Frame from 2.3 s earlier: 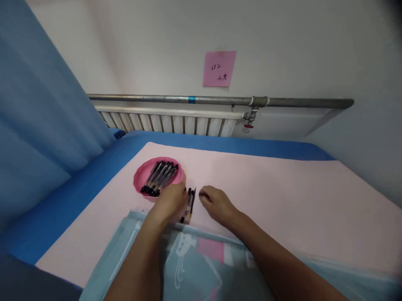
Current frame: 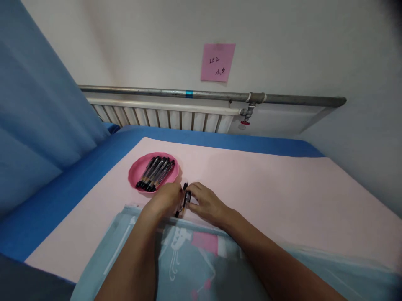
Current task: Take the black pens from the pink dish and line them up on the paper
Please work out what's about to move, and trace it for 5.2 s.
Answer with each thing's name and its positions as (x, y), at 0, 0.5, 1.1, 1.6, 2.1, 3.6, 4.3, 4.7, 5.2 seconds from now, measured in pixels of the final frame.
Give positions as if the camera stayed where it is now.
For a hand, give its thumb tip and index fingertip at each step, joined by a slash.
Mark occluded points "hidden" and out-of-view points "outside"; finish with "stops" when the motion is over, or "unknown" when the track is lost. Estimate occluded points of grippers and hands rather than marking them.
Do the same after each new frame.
left hand: (180, 194)/(181, 197) (181, 192)/(181, 196) (160, 169)/(160, 167) (165, 171)/(165, 170) (215, 177)/(213, 182) (213, 176)/(211, 183) (210, 177)/(209, 184) stops
right hand: (190, 203)/(185, 196) (189, 203)/(185, 196) (202, 188)/(196, 184) (200, 190)/(196, 187) (218, 164)/(207, 167) (212, 167)/(211, 170) stops

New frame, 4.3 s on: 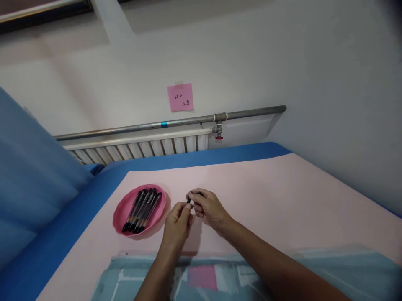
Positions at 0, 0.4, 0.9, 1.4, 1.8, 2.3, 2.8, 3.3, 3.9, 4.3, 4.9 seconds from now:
black pen with clear barrel: (186, 214) (186, 215) (186, 215) (187, 215) (188, 213) (189, 215) (186, 222) (188, 230) (191, 233) (191, 233) (183, 232)
black pen cap: (200, 194) (201, 194) (201, 195) (202, 194) (209, 188) (207, 189) (207, 191) (207, 193) (200, 203) (198, 208) (193, 214)
thin pen ink refill: hidden hidden hidden hidden hidden (195, 198) (204, 195) (196, 212) (195, 232) (199, 232) (187, 232)
left hand: (191, 202)/(192, 210) (191, 203)/(191, 211) (192, 202)/(191, 211) (191, 203)/(191, 212) (194, 205)/(194, 212) (195, 206)/(195, 214) (191, 207)/(191, 211) (192, 215)/(192, 217) (181, 215)/(180, 218) (178, 213)/(178, 217) (178, 212)/(177, 217)
right hand: (188, 195)/(189, 197) (189, 194)/(189, 196) (189, 193)/(191, 196) (189, 195)/(190, 197) (198, 186)/(199, 188) (197, 190)/(199, 191) (213, 178)/(216, 180) (198, 195)/(200, 197) (194, 209)/(196, 212) (194, 212)/(196, 215) (188, 219)/(191, 223)

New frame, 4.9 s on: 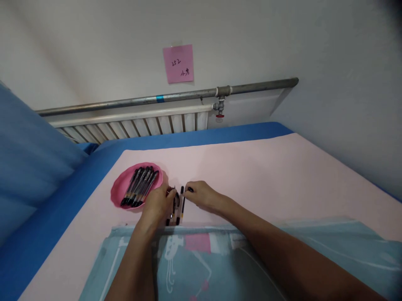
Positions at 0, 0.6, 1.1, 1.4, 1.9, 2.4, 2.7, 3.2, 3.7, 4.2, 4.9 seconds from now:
black pen cap: (190, 190) (190, 190) (189, 193) (184, 196) stops
left hand: (175, 188)/(174, 193) (174, 189)/(173, 193) (173, 189)/(173, 193) (174, 189)/(173, 192) (174, 189)/(173, 192) (174, 189)/(173, 193) (174, 190)/(172, 194) (175, 189)/(173, 194) (176, 190)/(175, 195) (144, 181)/(144, 180) (142, 179)/(136, 178)
right hand: (185, 194)/(188, 197) (186, 197)/(187, 201) (184, 199)/(186, 199) (186, 201)/(183, 198) (187, 186)/(183, 183) (188, 187)/(188, 188) (189, 203)/(187, 206) (193, 208)/(191, 212) (188, 205)/(191, 208) (196, 191)/(197, 194) (197, 189)/(198, 194)

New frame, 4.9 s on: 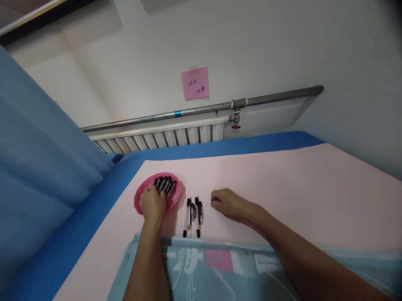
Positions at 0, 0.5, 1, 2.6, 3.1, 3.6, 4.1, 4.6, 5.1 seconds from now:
black pen with clear barrel: hidden (161, 183) (205, 206) (205, 206) (204, 208) stops
black pen cap: hidden hidden (208, 182) (221, 181) stops
left hand: (162, 189)/(156, 188) (164, 186)/(163, 186) (210, 191)/(210, 197) stops
right hand: (216, 202)/(217, 207) (216, 203)/(217, 207) (211, 176)/(208, 183) (208, 182)/(212, 186) (208, 182)/(212, 186) (207, 184)/(211, 185) (206, 183)/(207, 184) (207, 183)/(211, 185) (207, 182)/(207, 185)

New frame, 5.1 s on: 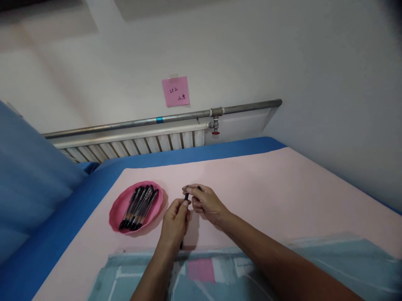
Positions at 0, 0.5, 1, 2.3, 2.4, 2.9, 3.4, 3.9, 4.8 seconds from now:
black pen with clear barrel: (184, 218) (184, 219) (183, 220) (193, 223) (193, 223) (187, 225) stops
black pen cap: (199, 188) (198, 188) (198, 188) hidden hidden hidden hidden hidden (193, 225)
left hand: (189, 200)/(190, 204) (190, 201)/(191, 207) (189, 200)/(189, 205) (192, 207)/(193, 206) (192, 206)/(191, 203) (173, 202)/(175, 204) (175, 204)/(176, 206) (177, 207)/(179, 209) (172, 205)/(174, 208)
right hand: (186, 189)/(187, 192) (187, 189)/(191, 192) (190, 188)/(191, 190) (193, 200)/(192, 203) (193, 200)/(192, 204) (192, 215)/(193, 219) (194, 223)/(195, 226) (193, 230)/(196, 232) (194, 223)/(191, 222)

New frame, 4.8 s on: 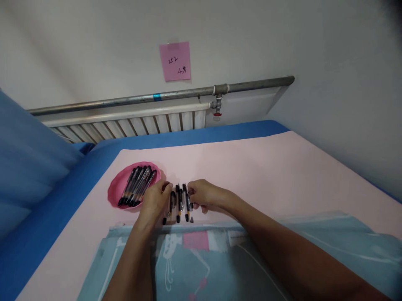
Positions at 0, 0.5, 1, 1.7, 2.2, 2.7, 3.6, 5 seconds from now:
black pen with clear barrel: hidden hidden hidden (150, 175) (187, 194) (188, 194) (189, 192) (183, 195)
left hand: (170, 184)/(172, 187) (134, 175)/(136, 175) (145, 179)/(141, 179) (152, 171)/(154, 172) (190, 180)/(192, 187) (191, 179)/(192, 184) (194, 181)/(195, 187) (187, 180)/(189, 189)
right hand: (192, 201)/(189, 200) (198, 186)/(197, 185) (198, 183)/(198, 184) (197, 182)/(197, 184) (187, 168)/(182, 175) (188, 171)/(183, 175) (190, 165)/(186, 170) (184, 171)/(185, 173)

